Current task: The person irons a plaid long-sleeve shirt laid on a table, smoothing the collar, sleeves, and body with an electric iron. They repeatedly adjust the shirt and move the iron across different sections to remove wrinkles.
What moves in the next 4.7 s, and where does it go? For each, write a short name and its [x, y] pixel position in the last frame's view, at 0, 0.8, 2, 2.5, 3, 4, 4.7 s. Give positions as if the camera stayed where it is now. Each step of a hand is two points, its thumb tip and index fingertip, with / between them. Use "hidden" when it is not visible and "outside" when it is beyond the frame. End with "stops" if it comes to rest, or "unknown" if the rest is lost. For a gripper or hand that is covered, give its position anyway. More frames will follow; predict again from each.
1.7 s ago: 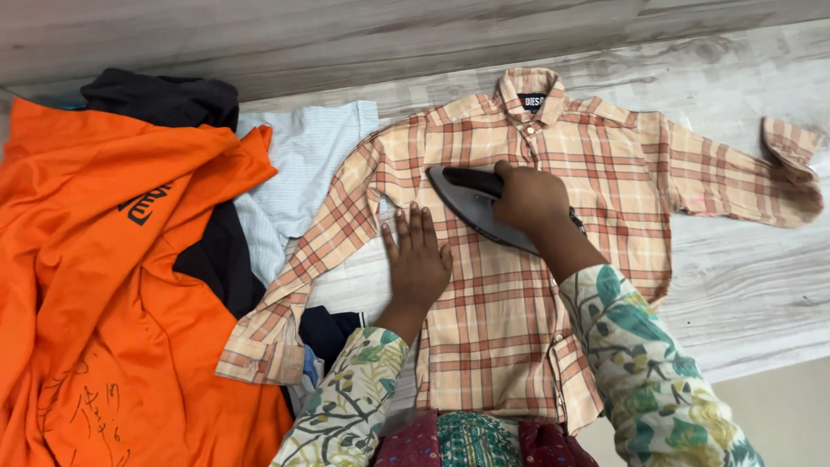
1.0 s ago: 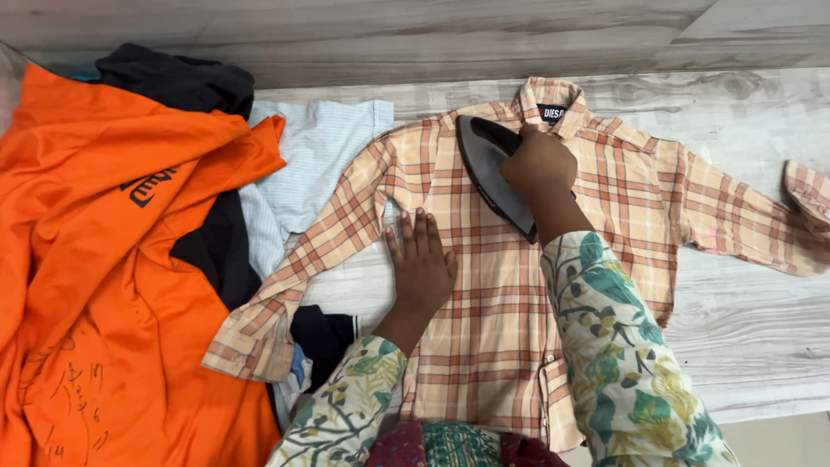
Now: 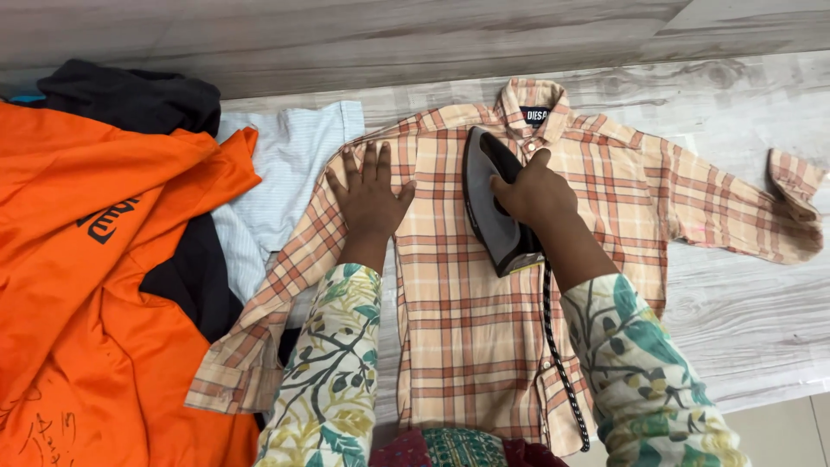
grey and black electric iron: [501, 201] [509, 187] [579, 203] [690, 228] [703, 227] [718, 223] [592, 264]
peach plaid long-sleeve shirt: [521, 259] [521, 259] [575, 286] [655, 312] [676, 316] [652, 358] [587, 349]
left hand: [414, 182]/[385, 144] [416, 180]/[385, 142] [517, 247]/[482, 201] [434, 230]/[433, 227] [485, 234]/[473, 241] [302, 279]/[305, 280] [350, 344]/[314, 290]
right hand: [493, 184]/[547, 156] [506, 162]/[542, 149] [587, 196]/[611, 171] [708, 233]/[727, 203] [725, 231]/[743, 202] [744, 226]/[766, 192] [612, 274]/[606, 233]

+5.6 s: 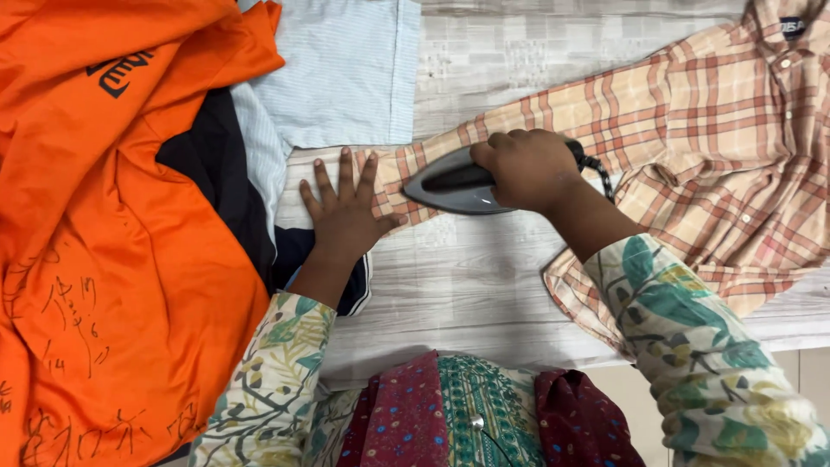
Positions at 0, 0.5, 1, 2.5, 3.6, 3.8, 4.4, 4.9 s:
grey and black electric iron: [477, 179] [504, 159] [490, 179] [602, 155] [574, 189] [596, 164] [619, 138] [621, 145]
left hand: [405, 219]/[372, 159] [402, 219]/[369, 158] [402, 222]/[365, 161] [442, 203]/[410, 150] [515, 161]/[517, 123] [514, 163]/[513, 127] [519, 163]/[510, 123] [520, 159]/[510, 117]
right hand: [500, 175]/[491, 153] [523, 157]/[522, 136] [522, 177]/[513, 159] [598, 144]/[621, 120] [592, 166]/[619, 131] [620, 134]/[644, 101] [630, 114]/[668, 67] [637, 117]/[684, 75]

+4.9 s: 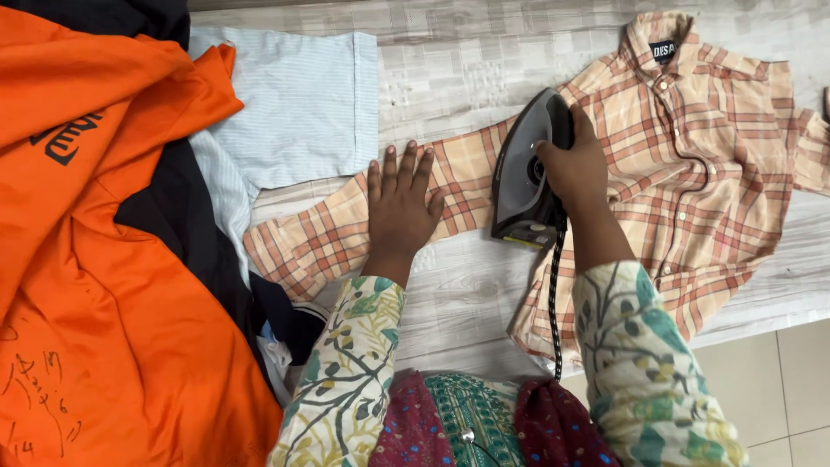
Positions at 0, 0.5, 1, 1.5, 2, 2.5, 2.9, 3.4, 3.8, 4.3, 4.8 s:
grey and black electric iron: [532, 169] [531, 158] [527, 152] [502, 199] [474, 228] [540, 302] [643, 291] [616, 273] [532, 248] [509, 202] [522, 162]
peach plaid long-sleeve shirt: [674, 182] [674, 182] [674, 182] [674, 182] [641, 202] [580, 209] [575, 216] [579, 218] [588, 201] stops
left hand: [441, 190]/[426, 150] [438, 188]/[423, 148] [432, 186]/[418, 147] [421, 193]/[405, 154] [378, 214]/[355, 175] [322, 209]/[286, 183] [523, 386]/[542, 338] [559, 394]/[570, 383] [468, 210]/[450, 174] [459, 171]/[437, 140] [450, 169]/[444, 131]
right hand: [541, 144]/[578, 102] [540, 136]/[574, 93] [531, 135]/[562, 89] [503, 190]/[522, 131] [467, 219]/[484, 157] [539, 310]/[556, 249] [644, 300]/[675, 248] [617, 289]/[629, 221] [532, 256]/[533, 195] [512, 206]/[511, 144] [522, 153]/[541, 97]

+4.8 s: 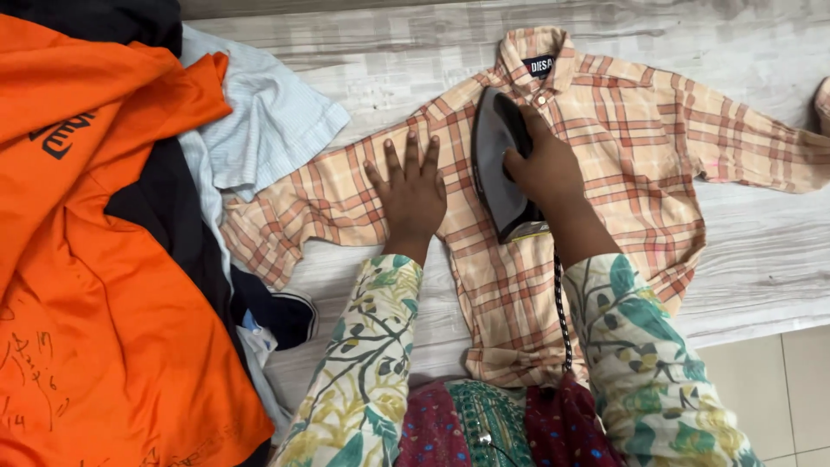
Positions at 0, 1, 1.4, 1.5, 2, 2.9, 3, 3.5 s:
grey and black electric iron: [507, 166] [538, 180] [556, 251] [563, 268] [660, 273] [665, 300] [634, 280] [609, 241]
peach plaid long-sleeve shirt: [571, 201] [571, 201] [578, 213] [573, 214] [573, 226] [605, 325] [616, 334] [616, 334]
left hand: [440, 173]/[433, 138] [440, 168]/[433, 135] [442, 170]/[434, 135] [441, 171]/[433, 136] [436, 171]/[428, 135] [520, 250]/[502, 214] [543, 240]/[521, 204] [540, 206]/[534, 172]
right hand: [508, 157]/[524, 104] [544, 171]/[567, 125] [556, 251]/[581, 200] [563, 273]/[587, 220] [657, 282]/[698, 231] [663, 330]/[679, 254] [639, 307]/[641, 233] [618, 246]/[621, 186]

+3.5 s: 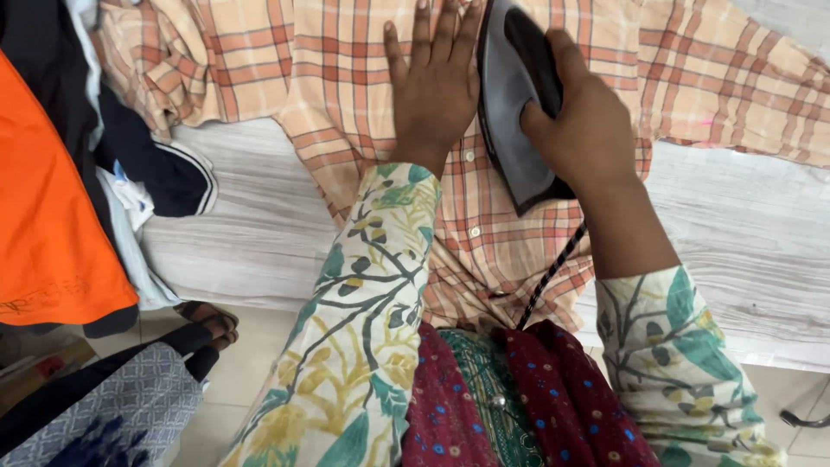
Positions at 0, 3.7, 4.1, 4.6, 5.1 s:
grey and black electric iron: [525, 106] [691, 405] [747, 178] [579, 73] [567, 60]
peach plaid long-sleeve shirt: [467, 136] hidden [406, 122] [442, 96] [442, 96]
right hand: [533, 115]/[559, 31] [695, 406]/[749, 370] [751, 209]/[797, 166] [601, 84]/[609, 28] [595, 61]/[615, 34]

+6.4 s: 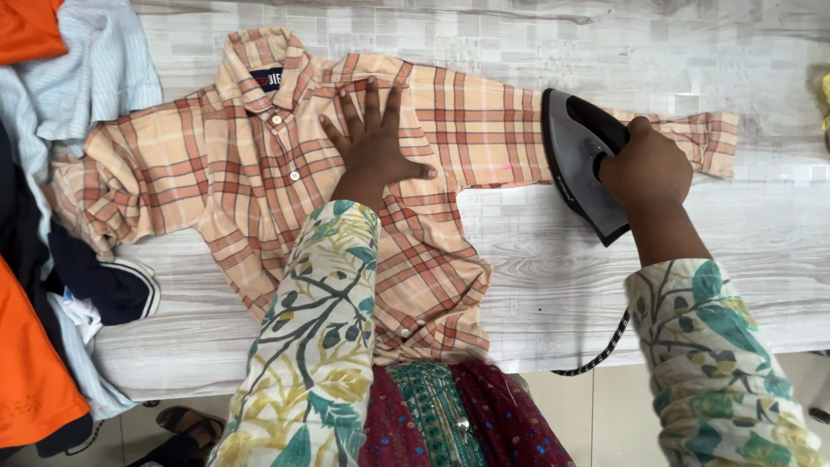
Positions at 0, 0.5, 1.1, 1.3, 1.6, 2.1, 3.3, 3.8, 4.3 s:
grey and black electric iron: [590, 162] [598, 161] [596, 157] [605, 162] [645, 162] [680, 172] [633, 191] [462, 143] [500, 140]
peach plaid long-sleeve shirt: [340, 210] [340, 210] [340, 210] [340, 210] [340, 210] [340, 210] [346, 211] [362, 200] [362, 200]
left hand: [434, 176]/[394, 86] [477, 151]/[423, 69] [541, 160]/[520, 87] [537, 165]/[518, 83] [537, 169]/[513, 77] [538, 170]/[511, 77] [472, 126]/[436, 76] [423, 194]/[399, 106] [420, 194]/[396, 104]
right hand: [611, 167]/[630, 145] [618, 164]/[638, 146] [620, 160]/[641, 138] [637, 163]/[655, 140] [669, 171]/[694, 153] [706, 180]/[740, 161] [644, 170]/[692, 136] [475, 146]/[472, 88] [511, 137]/[530, 96]

